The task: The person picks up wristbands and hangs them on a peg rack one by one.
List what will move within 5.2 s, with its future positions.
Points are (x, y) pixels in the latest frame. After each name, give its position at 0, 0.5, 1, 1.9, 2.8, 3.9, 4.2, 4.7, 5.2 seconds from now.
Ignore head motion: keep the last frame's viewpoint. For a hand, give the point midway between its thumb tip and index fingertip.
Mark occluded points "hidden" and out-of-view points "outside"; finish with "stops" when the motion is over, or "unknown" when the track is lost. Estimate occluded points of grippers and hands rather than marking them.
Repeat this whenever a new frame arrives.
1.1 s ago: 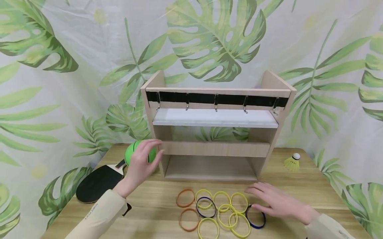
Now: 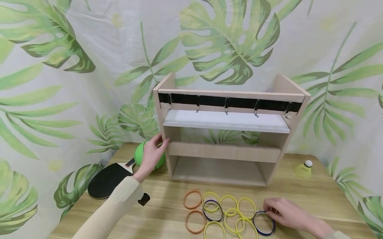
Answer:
blue wristband: (264, 223) (259, 205) (224, 155) (174, 114) (172, 118) stops
yellow wristband: (247, 208) (247, 208) (247, 208) (247, 208) (247, 208) (247, 207) (248, 207) (250, 207) (242, 177)
right hand: (257, 211) (250, 195) (217, 149) (167, 106) (192, 130) (247, 202) (247, 202) (248, 198) (238, 168)

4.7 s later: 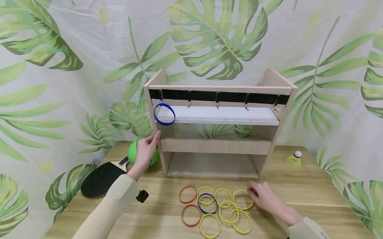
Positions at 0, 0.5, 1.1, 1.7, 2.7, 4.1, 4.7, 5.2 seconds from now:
yellow wristband: (243, 200) (235, 171) (199, 117) (193, 115) (190, 116) stops
yellow wristband: (229, 212) (229, 212) (229, 212) (229, 212) (229, 212) (229, 196) (225, 126) (220, 116)
right hand: (241, 190) (230, 162) (197, 106) (187, 105) (223, 184) (222, 183) (221, 116) (215, 107)

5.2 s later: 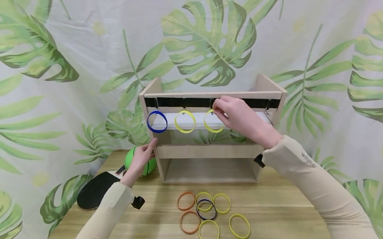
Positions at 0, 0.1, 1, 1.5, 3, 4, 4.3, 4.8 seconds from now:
yellow wristband: (240, 226) (240, 226) (240, 226) (240, 226) (243, 120) (239, 122) stops
right hand: (208, 112) (209, 114) (225, 178) (233, 214) (241, 113) (233, 147) (223, 178) (220, 194)

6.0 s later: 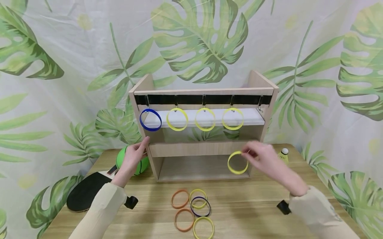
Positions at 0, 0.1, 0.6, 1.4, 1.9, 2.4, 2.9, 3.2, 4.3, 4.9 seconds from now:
yellow wristband: (238, 163) (244, 153) (261, 119) stops
blue wristband: (200, 207) (200, 207) (200, 207) (200, 207) (200, 207) (200, 207) (201, 207) (200, 206) (170, 152) (151, 120)
right hand: (234, 154) (241, 144) (260, 110) (262, 114) (229, 165) (206, 202) (200, 203) (199, 201) (168, 145) (146, 112)

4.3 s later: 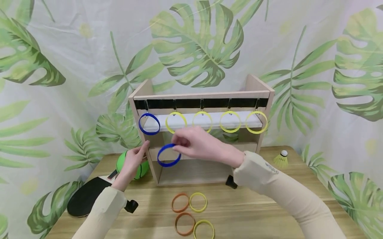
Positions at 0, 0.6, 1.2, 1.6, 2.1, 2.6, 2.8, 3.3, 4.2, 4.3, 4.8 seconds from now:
blue wristband: (169, 155) (151, 124) stops
yellow wristband: (204, 230) (204, 230) (204, 230) (204, 230) (204, 230) (204, 230) (203, 231) (203, 230) (189, 153) (186, 141) (176, 123)
right hand: (167, 148) (146, 116) (143, 115) (145, 116) (175, 167) (196, 213) (198, 218) (197, 216) (182, 145) (179, 133) (169, 112)

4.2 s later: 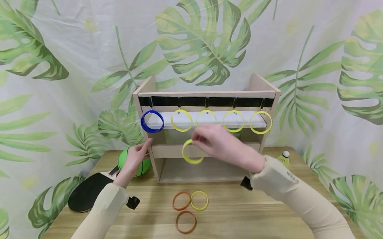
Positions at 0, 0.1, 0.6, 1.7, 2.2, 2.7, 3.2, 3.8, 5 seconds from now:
yellow wristband: (193, 151) (190, 139) (179, 121) stops
yellow wristband: (199, 200) (199, 200) (199, 200) (199, 200) (199, 200) (199, 200) (201, 199) (203, 166) (207, 121)
right hand: (186, 143) (184, 131) (174, 110) (182, 130) (195, 185) (198, 192) (197, 189) (198, 157) (202, 111)

